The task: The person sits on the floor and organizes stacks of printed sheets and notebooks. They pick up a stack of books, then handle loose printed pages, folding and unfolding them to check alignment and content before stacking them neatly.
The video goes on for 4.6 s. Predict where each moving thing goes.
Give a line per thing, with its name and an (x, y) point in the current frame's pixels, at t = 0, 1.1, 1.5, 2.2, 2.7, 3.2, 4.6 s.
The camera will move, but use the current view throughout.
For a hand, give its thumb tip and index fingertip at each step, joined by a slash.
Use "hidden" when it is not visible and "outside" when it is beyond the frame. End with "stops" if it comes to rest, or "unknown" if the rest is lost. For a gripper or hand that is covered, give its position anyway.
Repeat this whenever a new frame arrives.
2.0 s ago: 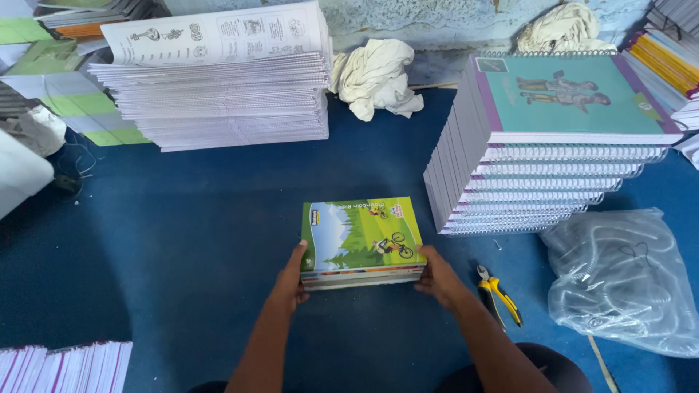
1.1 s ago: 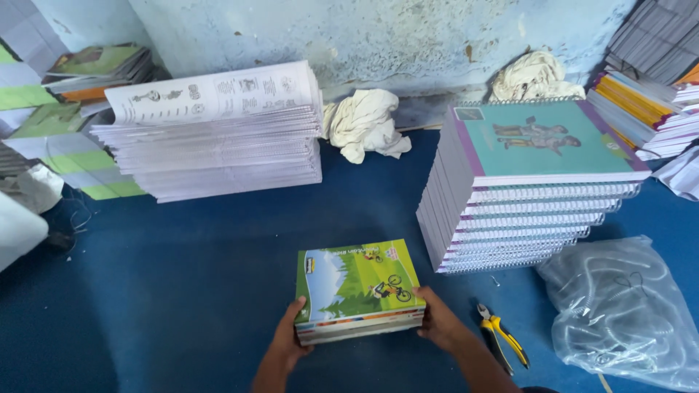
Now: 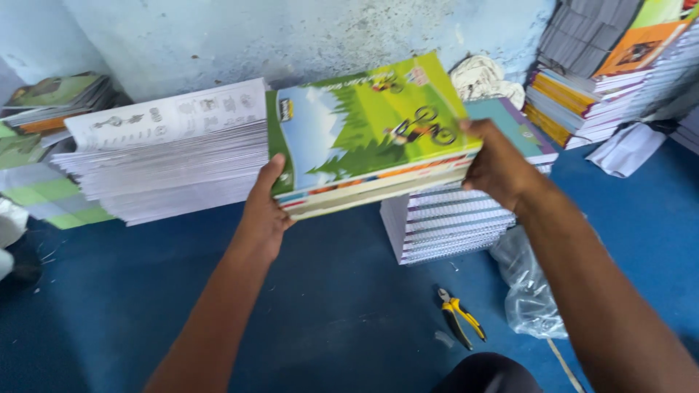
stack of books with green cover: (369, 133) (484, 113) (484, 107) (474, 109) stops
left hand: (277, 162)/(295, 168) (414, 110)/(411, 140) (394, 119)/(404, 126) (510, 266)/(503, 250) (606, 377)/(602, 372) outside outside
right hand: (466, 122)/(441, 147) (570, 97)/(538, 127) (633, 127)/(592, 145) (681, 339)/(666, 340) outside outside outside

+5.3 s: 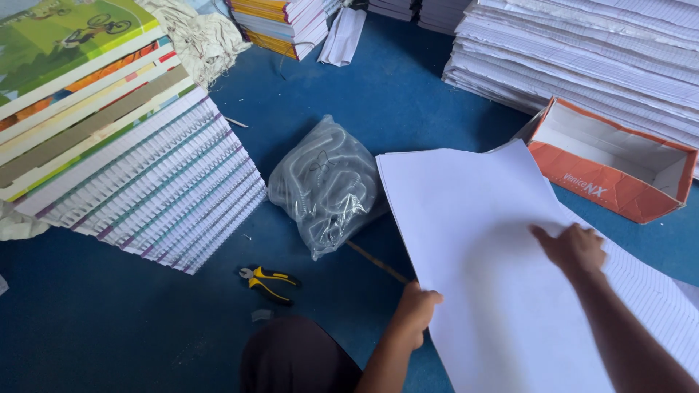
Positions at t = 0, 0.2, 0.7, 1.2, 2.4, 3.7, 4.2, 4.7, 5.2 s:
stack of large white sheets: (502, 273) (498, 270) (495, 269) (496, 266) (385, 228) outside outside outside outside
left hand: (440, 295)/(440, 288) (436, 289)/(432, 280) (427, 280)/(425, 278) (419, 270)/(427, 272) (244, 277)/(264, 235) outside outside outside outside
right hand: (523, 226)/(564, 236) (546, 230)/(586, 251) (550, 258)/(602, 280) (561, 280)/(575, 304) (512, 204)/(504, 186) (102, 337)/(95, 322) (191, 329)/(200, 316) (209, 319)/(220, 288) (212, 311)/(216, 287)

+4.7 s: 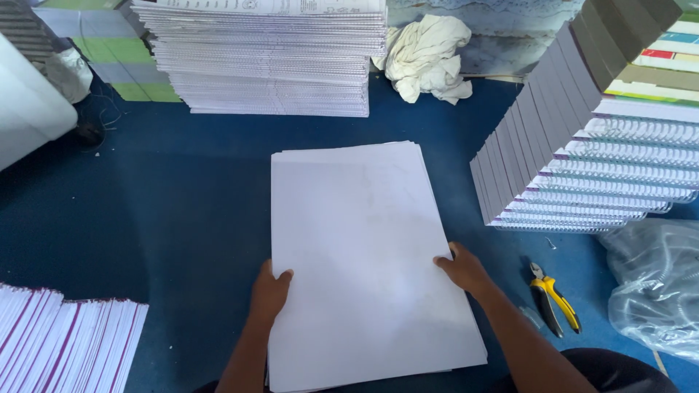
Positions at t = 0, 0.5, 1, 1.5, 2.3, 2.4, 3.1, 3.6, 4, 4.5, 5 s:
stack of large white sheets: (366, 262) (367, 260) (364, 256) (370, 258) (376, 391) stops
printed worksheet sheet: hidden hidden hidden (354, 260) (363, 253) (361, 244) (365, 252) (364, 251) (367, 252) (362, 205) (363, 126)
left hand: (291, 270)/(275, 257) (291, 269)/(273, 241) (285, 264)/(267, 247) (283, 266)/(267, 249) (280, 264)/(266, 276) (282, 276)/(273, 298) (287, 287)/(286, 286) (293, 254)/(288, 255) (301, 245)/(285, 242) (280, 220)/(279, 217) (273, 188)/(278, 204)
right hand: (433, 257)/(450, 244) (438, 254)/(450, 240) (438, 256)/(445, 242) (434, 250)/(439, 235) (439, 249)/(437, 253) (438, 247)/(439, 254) (431, 252)/(440, 251) (433, 231)/(439, 239) (426, 230)/(434, 234) (427, 197)/(426, 202) (454, 157)/(447, 151)

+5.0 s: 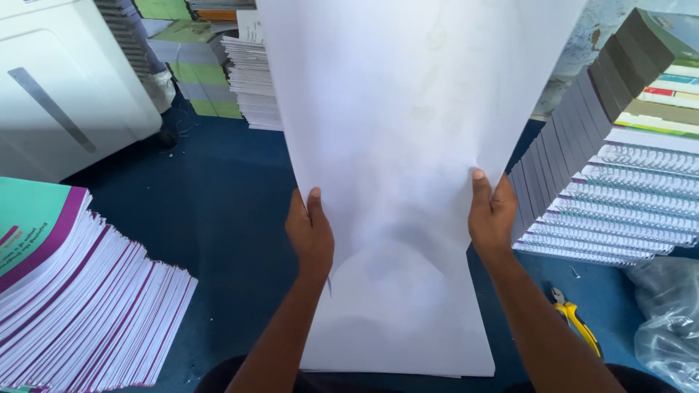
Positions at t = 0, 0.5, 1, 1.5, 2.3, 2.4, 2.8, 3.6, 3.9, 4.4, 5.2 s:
printed worksheet sheet: (399, 142) (411, 160) (408, 179) (398, 234) (396, 268) (398, 269) (397, 268) (386, 263) (377, 265) (380, 266) (371, 265)
left hand: (317, 189)/(318, 204) (321, 217)/(295, 210) (314, 200)/(304, 199) (324, 239)/(324, 246) (322, 261)/(311, 258) (320, 262)/(313, 264) (311, 270)/(311, 269) (330, 267)/(329, 264) (349, 270)/(344, 272) (353, 278)/(348, 277) (338, 276)/(331, 276)
right hand: (478, 174)/(473, 170) (473, 196)/(470, 192) (486, 175)/(485, 174) (465, 221)/(464, 220) (467, 249)/(474, 242) (469, 253)/(476, 248) (476, 258)/(482, 265) (384, 248)/(390, 254) (364, 254)/(368, 260) (357, 255)/(358, 259) (399, 272)/(410, 251)

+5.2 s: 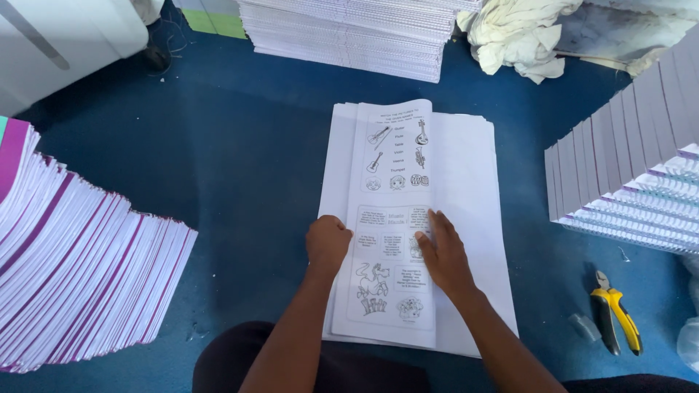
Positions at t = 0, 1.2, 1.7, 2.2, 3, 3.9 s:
left hand: (351, 233)/(343, 232) (343, 233)/(334, 221) (351, 234)/(359, 220) (375, 260)/(373, 207) (375, 258)/(389, 209) (372, 259)/(389, 212)
right hand: (420, 235)/(433, 212) (421, 234)/(430, 211) (418, 238)/(429, 214) (418, 238)/(426, 216) (411, 227)/(430, 200) (407, 168)/(429, 144)

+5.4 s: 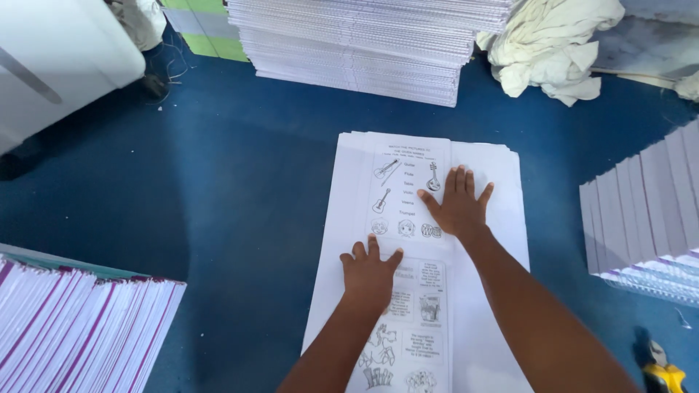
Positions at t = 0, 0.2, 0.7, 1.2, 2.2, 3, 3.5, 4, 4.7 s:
printed worksheet sheet: (404, 251) (402, 255) (401, 258) (403, 255) (397, 247) (388, 246) (343, 237) (266, 243) (257, 252)
left hand: (378, 297)/(397, 252) (380, 289)/(400, 246) (377, 305)/(397, 245) (377, 297)/(395, 241) (388, 277)/(386, 265) (433, 271)/(425, 260) (332, 215)/(327, 216) (222, 231)/(219, 225) (240, 253)/(230, 237)
right hand: (418, 193)/(454, 167) (418, 210)/(457, 181) (418, 249)/(459, 216) (415, 296)/(458, 260) (409, 352)/(444, 310) (456, 317)/(463, 295) (448, 317)/(460, 294) (448, 321)/(462, 293) (513, 291)/(529, 279)

